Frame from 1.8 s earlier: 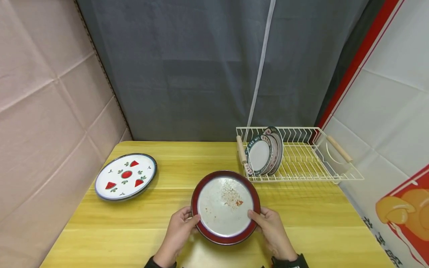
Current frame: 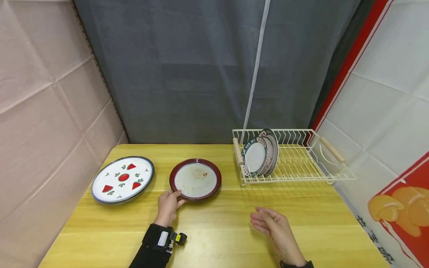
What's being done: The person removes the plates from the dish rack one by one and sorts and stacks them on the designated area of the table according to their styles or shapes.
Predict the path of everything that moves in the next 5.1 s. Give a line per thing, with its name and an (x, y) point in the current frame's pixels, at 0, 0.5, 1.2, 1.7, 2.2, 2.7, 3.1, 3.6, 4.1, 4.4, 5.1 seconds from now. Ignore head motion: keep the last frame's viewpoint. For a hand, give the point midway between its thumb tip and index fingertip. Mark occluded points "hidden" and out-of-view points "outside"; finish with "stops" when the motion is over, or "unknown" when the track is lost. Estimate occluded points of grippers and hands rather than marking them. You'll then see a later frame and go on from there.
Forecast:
left hand: (179, 191) (180, 191) (180, 193) (175, 191) (176, 197) (185, 207) (190, 214) (193, 218) (194, 221) (194, 222) (195, 225)
right hand: (261, 212) (262, 212) (263, 214) (262, 214) (264, 213) (267, 201) (276, 181) (288, 160) (286, 152) (281, 155) (283, 159)

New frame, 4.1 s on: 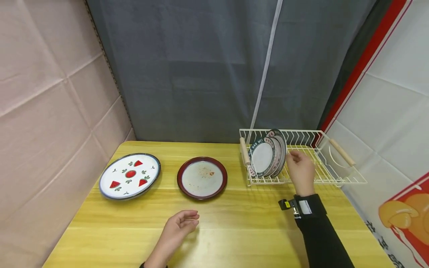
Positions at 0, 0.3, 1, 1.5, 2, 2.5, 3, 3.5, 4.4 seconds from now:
larger teal-rimmed lettered plate: (278, 152) (278, 152) (278, 152) (293, 141) (308, 133) (317, 135) (293, 155) (252, 186) (227, 212)
right hand: (293, 153) (289, 157) (290, 160) (315, 149) (335, 144) (347, 153) (327, 171) (284, 195) (257, 218)

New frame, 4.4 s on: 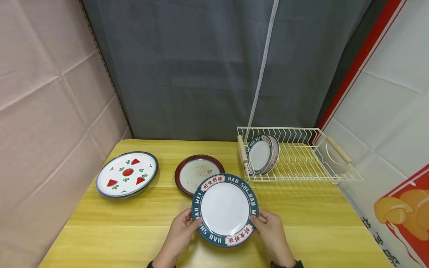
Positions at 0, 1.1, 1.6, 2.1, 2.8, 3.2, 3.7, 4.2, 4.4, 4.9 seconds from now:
larger teal-rimmed lettered plate: (225, 210) (217, 199) (199, 174) stops
left hand: (201, 215) (193, 207) (183, 186) (184, 185) (184, 185) (180, 186) (181, 189) (190, 199) (195, 203) (198, 206)
right hand: (254, 215) (254, 213) (257, 212) (258, 213) (258, 215) (258, 215) (258, 215) (265, 204) (269, 197) (284, 165)

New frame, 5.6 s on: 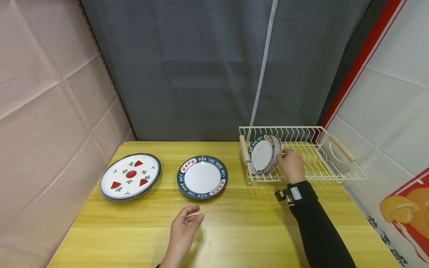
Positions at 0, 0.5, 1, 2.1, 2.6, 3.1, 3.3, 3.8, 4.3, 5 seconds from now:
orange sunburst plate: (270, 154) (271, 153) (286, 139) (285, 145) (262, 169) (240, 190) (236, 195) (230, 199) (229, 200) (225, 202)
right hand: (284, 155) (285, 158) (306, 148) (313, 161) (287, 183) (266, 200) (262, 204) (256, 208) (254, 209) (250, 210)

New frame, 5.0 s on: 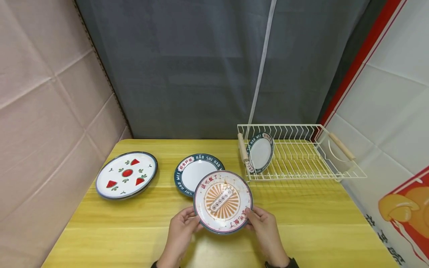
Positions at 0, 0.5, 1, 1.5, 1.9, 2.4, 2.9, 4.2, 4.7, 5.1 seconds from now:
orange sunburst plate: (223, 202) (214, 194) (199, 179) stops
left hand: (200, 214) (192, 208) (181, 196) (183, 191) (183, 189) (182, 189) (184, 191) (198, 206) (201, 208) (202, 210)
right hand: (249, 209) (254, 208) (255, 208) (255, 209) (255, 209) (256, 210) (255, 210) (271, 191) (279, 170) (287, 157)

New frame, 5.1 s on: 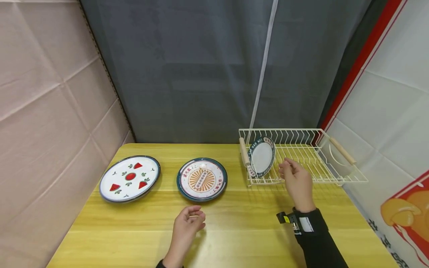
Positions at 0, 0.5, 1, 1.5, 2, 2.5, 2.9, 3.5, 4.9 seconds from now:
smaller teal-rimmed lettered plate: (261, 157) (261, 157) (261, 157) (262, 158) (273, 152) (285, 144) (291, 142) (285, 155) (229, 206)
right hand: (288, 161) (282, 155) (277, 159) (280, 157) (295, 153) (314, 147) (324, 149) (322, 166) (261, 208)

